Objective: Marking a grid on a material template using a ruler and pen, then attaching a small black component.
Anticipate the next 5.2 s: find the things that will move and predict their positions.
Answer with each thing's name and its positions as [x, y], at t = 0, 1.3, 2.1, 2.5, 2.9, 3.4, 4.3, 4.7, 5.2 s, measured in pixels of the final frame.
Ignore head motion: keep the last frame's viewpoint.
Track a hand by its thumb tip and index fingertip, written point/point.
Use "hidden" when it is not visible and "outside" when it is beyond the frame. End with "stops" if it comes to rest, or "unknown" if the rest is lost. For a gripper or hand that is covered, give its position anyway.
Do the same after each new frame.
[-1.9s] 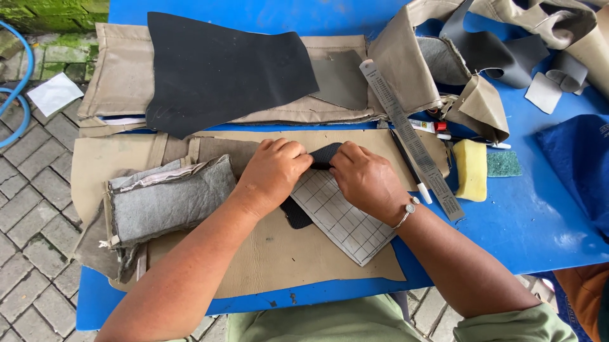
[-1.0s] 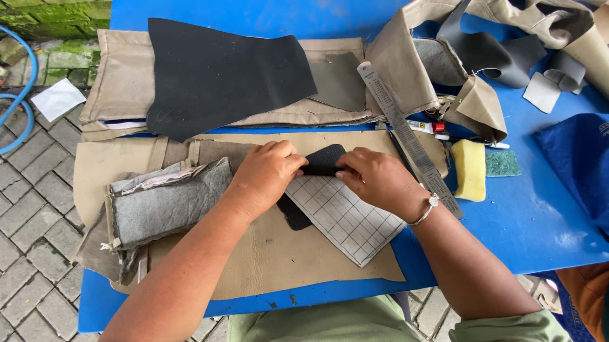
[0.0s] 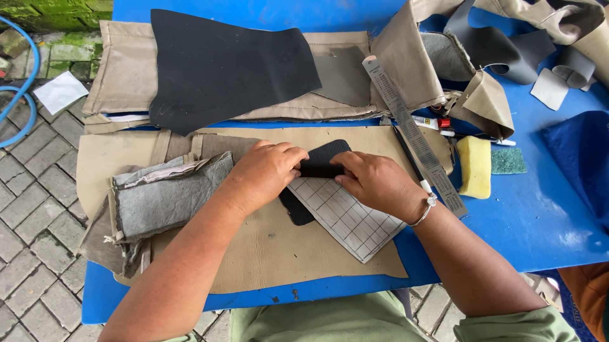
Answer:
left hand: [299, 173]/[303, 162] [292, 173]/[298, 176] [295, 175]/[298, 177] [298, 185]/[297, 186] [304, 186]/[303, 181] [304, 189]/[308, 187] [308, 184]/[307, 178] [306, 181]/[305, 184] [306, 192]/[310, 182]
right hand: [338, 179]/[336, 163] [336, 176]/[337, 176] [338, 179]/[339, 174] [345, 186]/[339, 189] [340, 187]/[335, 181] [338, 196]/[334, 188] [336, 188]/[337, 180] [336, 192]/[337, 188] [339, 202]/[337, 189]

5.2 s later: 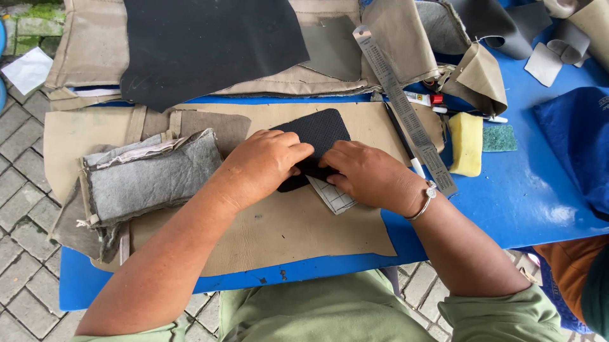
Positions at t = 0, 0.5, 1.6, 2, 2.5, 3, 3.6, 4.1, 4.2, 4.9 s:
black sheet with white grid backing: [325, 188] [323, 192] [318, 168] [322, 132] [340, 115] [311, 114] [292, 157] [310, 146] [310, 134] [300, 132]
left hand: [295, 172]/[299, 161] [301, 180]/[299, 178] [317, 171]/[315, 169] [321, 149]/[314, 123] [323, 163]/[298, 109] [267, 97]/[258, 70] [257, 116]/[268, 100] [315, 103]/[316, 90] [315, 152]/[308, 137] [295, 201]/[287, 197]
right hand: [329, 181]/[326, 168] [324, 191]/[326, 182] [325, 167]/[331, 169] [340, 130]/[337, 127] [343, 133]/[362, 97] [338, 154]/[332, 134] [324, 220]/[298, 206] [343, 205]/[334, 176] [336, 214]/[335, 177] [339, 183]/[334, 180]

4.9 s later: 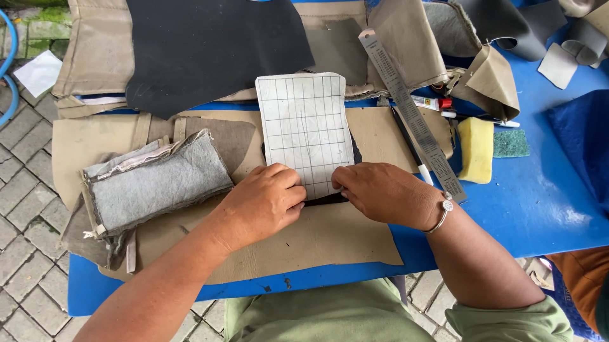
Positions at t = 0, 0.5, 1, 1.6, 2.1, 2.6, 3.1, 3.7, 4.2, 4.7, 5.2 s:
left hand: [301, 208]/[293, 203] [296, 200]/[291, 195] [304, 197]/[302, 194] [296, 207]/[290, 201] [301, 207]/[296, 196] [301, 203]/[295, 202] [300, 210]/[296, 196] [296, 192]/[293, 194] [296, 195]/[292, 192] [296, 190]/[291, 185] [298, 183]/[297, 177]
right hand: [346, 191]/[341, 187] [345, 180]/[342, 180] [342, 176]/[339, 175] [342, 197]/[342, 187] [332, 201]/[334, 186] [333, 202]/[338, 195] [329, 205]/[335, 195] [331, 192]/[335, 188] [331, 195]/[337, 188] [337, 184]/[341, 183] [336, 180]/[341, 178]

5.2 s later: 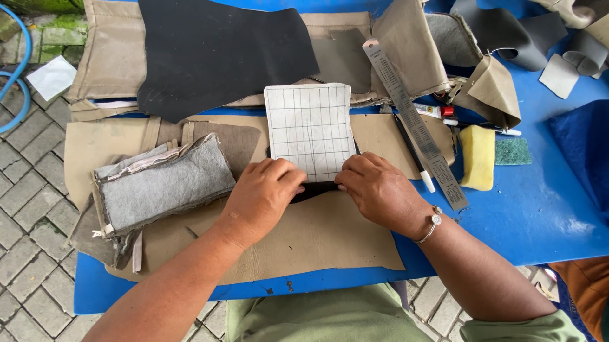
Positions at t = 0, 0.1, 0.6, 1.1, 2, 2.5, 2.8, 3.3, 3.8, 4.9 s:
left hand: [300, 188]/[300, 182] [299, 190]/[297, 184] [301, 184]/[296, 183] [298, 180]/[298, 177] [297, 178]/[304, 172] [297, 174]/[302, 169] [297, 183]/[303, 179] [298, 179]/[299, 176] [298, 176]/[298, 174] [296, 170]/[296, 167]
right hand: [338, 185]/[343, 184] [339, 184]/[343, 183] [332, 189]/[333, 179] [338, 180]/[335, 173] [339, 169]/[334, 170] [337, 173]/[336, 164] [339, 183]/[340, 176] [339, 176]/[343, 174] [330, 179]/[331, 172] [332, 162]/[336, 160]

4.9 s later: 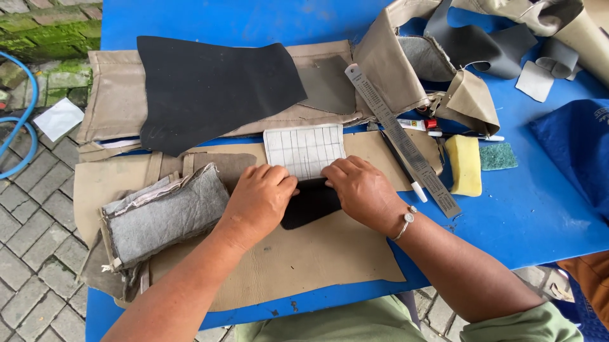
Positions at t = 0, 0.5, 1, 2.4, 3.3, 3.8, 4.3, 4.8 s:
black sheet with white grid backing: [305, 156] [307, 159] [307, 160] [307, 156] [305, 158] [317, 166] [313, 165] [311, 173]
left hand: [291, 190]/[291, 187] [292, 191]/[293, 187] [299, 194]/[291, 186] [296, 182]/[294, 178] [287, 186]/[288, 175] [317, 226]/[299, 172] [303, 215]/[304, 201] [297, 200]/[293, 194]
right hand: [324, 180]/[328, 178] [328, 191]/[331, 182] [327, 181]/[332, 179] [327, 172]/[328, 170] [335, 174]/[323, 169] [340, 179]/[329, 178] [333, 175]/[331, 172] [332, 185]/[330, 188]

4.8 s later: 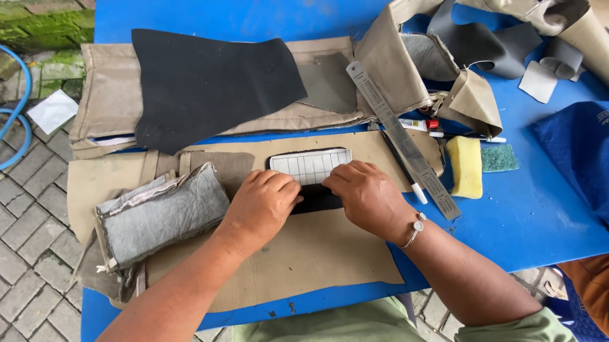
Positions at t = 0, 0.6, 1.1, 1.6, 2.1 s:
left hand: [296, 199]/[292, 193] [297, 185]/[291, 184] [297, 190]/[296, 180] [293, 178]/[294, 173] [297, 181]/[297, 171]
right hand: [332, 185]/[330, 188] [331, 186]/[329, 183] [335, 175]/[330, 166] [325, 178]/[323, 170] [327, 179]/[323, 166]

